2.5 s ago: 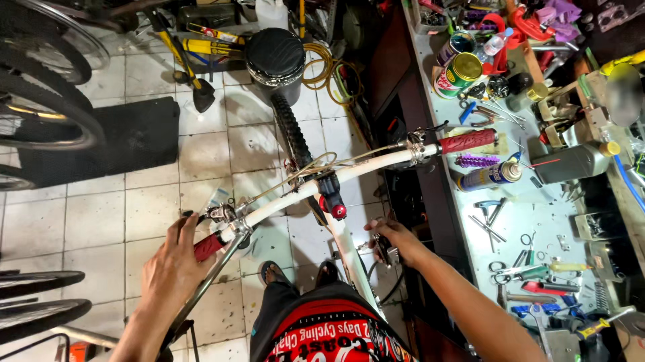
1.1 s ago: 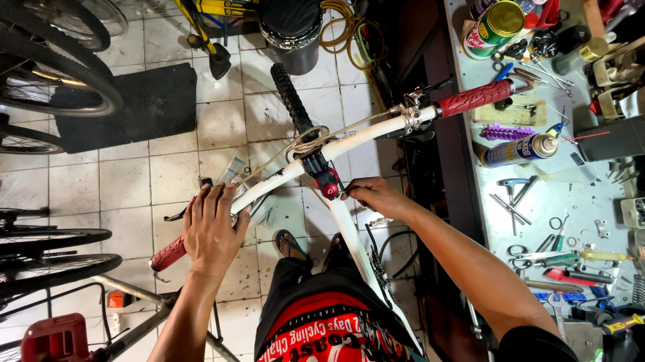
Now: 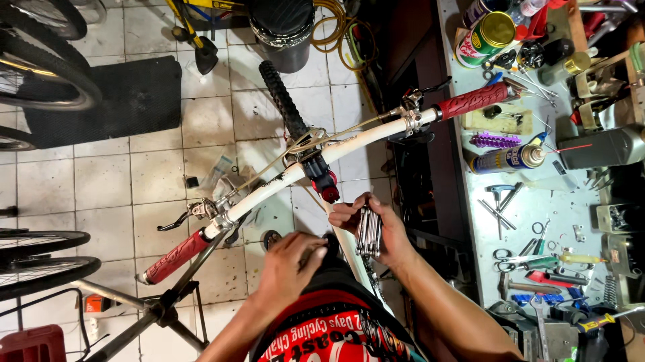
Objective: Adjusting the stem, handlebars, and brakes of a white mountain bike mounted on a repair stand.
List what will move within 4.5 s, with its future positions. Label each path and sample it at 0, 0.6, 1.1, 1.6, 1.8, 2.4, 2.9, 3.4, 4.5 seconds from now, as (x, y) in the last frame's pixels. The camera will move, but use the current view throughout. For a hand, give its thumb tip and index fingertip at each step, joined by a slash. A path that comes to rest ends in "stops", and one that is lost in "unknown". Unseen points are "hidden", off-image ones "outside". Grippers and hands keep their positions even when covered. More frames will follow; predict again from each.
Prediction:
white mountain bike: (315, 167) (315, 167) (315, 167) (315, 167) (315, 167) (315, 167) (309, 173) (330, 161) (332, 157)
folding hex key multi-tool: (369, 231) (322, 237) (313, 232) (308, 233) (311, 235) (318, 239) (338, 242) (379, 220) (382, 190)
left hand: (320, 250)/(319, 241) (317, 227)/(323, 221) (312, 228)/(317, 222) (308, 231)/(308, 219) (313, 235)/(311, 217) (320, 264)/(320, 228) (289, 235)/(278, 209) (251, 194)/(247, 172) (228, 181)/(215, 169)
right hand: (370, 203)/(356, 207) (333, 220)/(332, 212) (311, 241)/(312, 211) (326, 228)/(315, 215) (338, 215)/(326, 218) (317, 236)/(317, 234) (332, 244)/(330, 241) (374, 214)/(365, 205) (370, 186)/(368, 193)

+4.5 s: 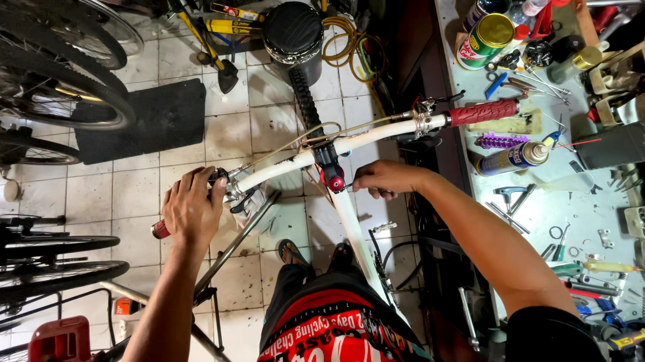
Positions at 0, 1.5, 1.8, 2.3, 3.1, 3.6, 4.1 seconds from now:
folding hex key multi-tool: (371, 188) (296, 208) (295, 208) (299, 206) (301, 211) (307, 211) (287, 224)
left hand: (222, 180)/(211, 169) (314, 173)/(324, 139) (311, 177)/(321, 144) (309, 174)/(319, 139) (311, 165)/(327, 137) stops
right hand: (358, 184)/(358, 192) (311, 196)/(308, 188) (313, 200)/(309, 191) (321, 203)/(317, 197) (318, 197)/(320, 190) (330, 201)/(320, 189) (303, 206)/(293, 204)

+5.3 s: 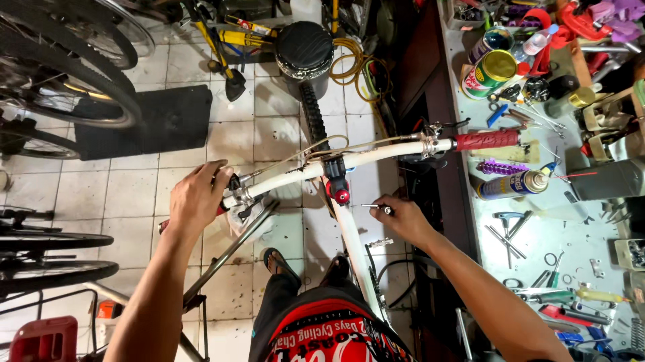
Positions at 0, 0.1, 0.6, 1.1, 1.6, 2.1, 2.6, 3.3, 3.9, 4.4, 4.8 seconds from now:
folding hex key multi-tool: (385, 209) (380, 207) (368, 204) (365, 200) (374, 184) (380, 197) (377, 199) stops
right hand: (375, 212)/(377, 206) (368, 210)/(368, 204) (355, 204)/(355, 200) (362, 212)/(361, 195) (363, 197)/(362, 184) (368, 199)/(370, 188) (369, 206)/(372, 196) (368, 208)/(369, 203) (367, 205)/(367, 202) stops

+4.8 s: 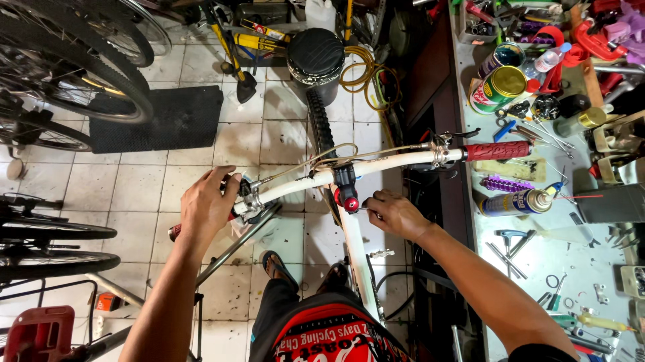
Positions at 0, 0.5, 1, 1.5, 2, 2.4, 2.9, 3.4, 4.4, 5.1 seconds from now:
folding hex key multi-tool: (375, 210) (424, 195) (473, 107) (469, 105) (472, 103) (470, 102) (466, 103) (468, 105) (406, 128) (403, 127)
left hand: (235, 176)/(234, 169) (237, 172)/(236, 164) (235, 175)/(235, 171) (235, 174)/(234, 168) (217, 171)/(211, 164) (218, 173)/(212, 169) (216, 173)/(210, 172) (215, 174)/(213, 174) (304, 195)/(293, 177) (309, 192)/(295, 167)
right hand: (367, 209)/(371, 212) (410, 188)/(409, 186) (473, 101)/(478, 96) (468, 100)/(473, 95) (468, 96)/(476, 90) (460, 100)/(469, 95) (457, 105)/(465, 99) (459, 104)/(467, 98) (402, 126)/(408, 123) (398, 125)/(404, 122)

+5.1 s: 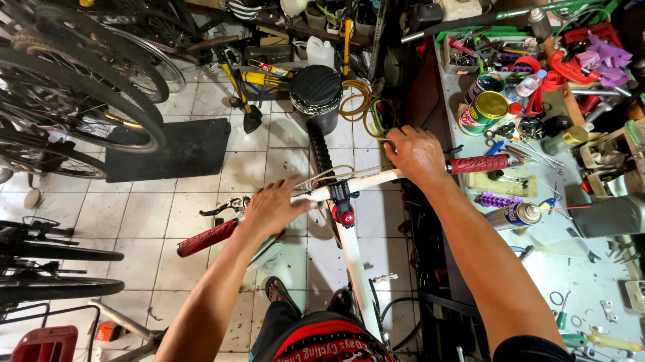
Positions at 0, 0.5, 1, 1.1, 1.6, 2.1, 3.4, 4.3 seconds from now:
folding hex key multi-tool: (392, 145) (393, 145) (397, 159) (390, 190) (375, 224) stops
left hand: (307, 204)/(294, 182) (295, 176)/(278, 160) (332, 209)/(330, 173) (332, 210)/(330, 174) (333, 210)/(327, 173) (334, 210)/(328, 174) (334, 204)/(327, 171) (330, 198)/(326, 173)
right hand: (388, 143)/(393, 140) (390, 143)/(396, 141) (391, 149)/(392, 144) (379, 181)/(381, 178) (362, 224)/(358, 221) (360, 222)/(358, 220) stops

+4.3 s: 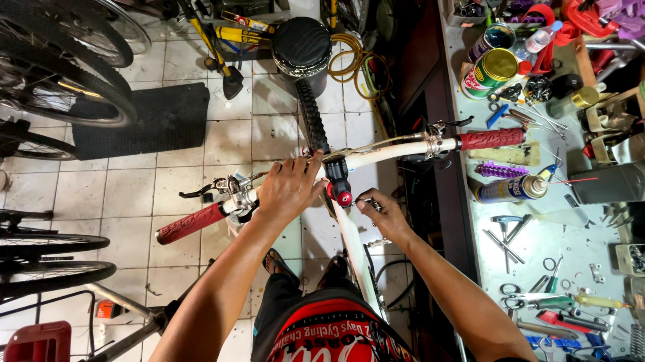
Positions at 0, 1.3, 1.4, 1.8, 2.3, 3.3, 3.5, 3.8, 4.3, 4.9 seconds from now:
white mountain bike: (337, 174) (339, 173) (338, 172) (341, 171) (346, 171) (349, 169) (356, 176) (367, 184) stops
folding hex key multi-tool: (374, 204) (368, 199) (369, 200) (366, 198) (373, 196) (316, 257) (297, 254) (325, 234) (324, 222) (324, 213)
left hand: (325, 180)/(320, 152) (322, 174)/(320, 152) (321, 174)/(321, 152) (324, 174)/(323, 152) (331, 173)/(329, 151) (366, 188)/(374, 190) (360, 195)/(367, 193) (365, 201)/(377, 195) stops
right hand: (360, 200)/(359, 202) (359, 196)/(364, 204) (358, 197)/(362, 205) (367, 180)/(366, 202) (369, 188)/(370, 205) (333, 235)/(320, 236) (313, 243)/(300, 246) (342, 228)/(338, 221) (345, 218)/(346, 207) (343, 210)/(344, 202)

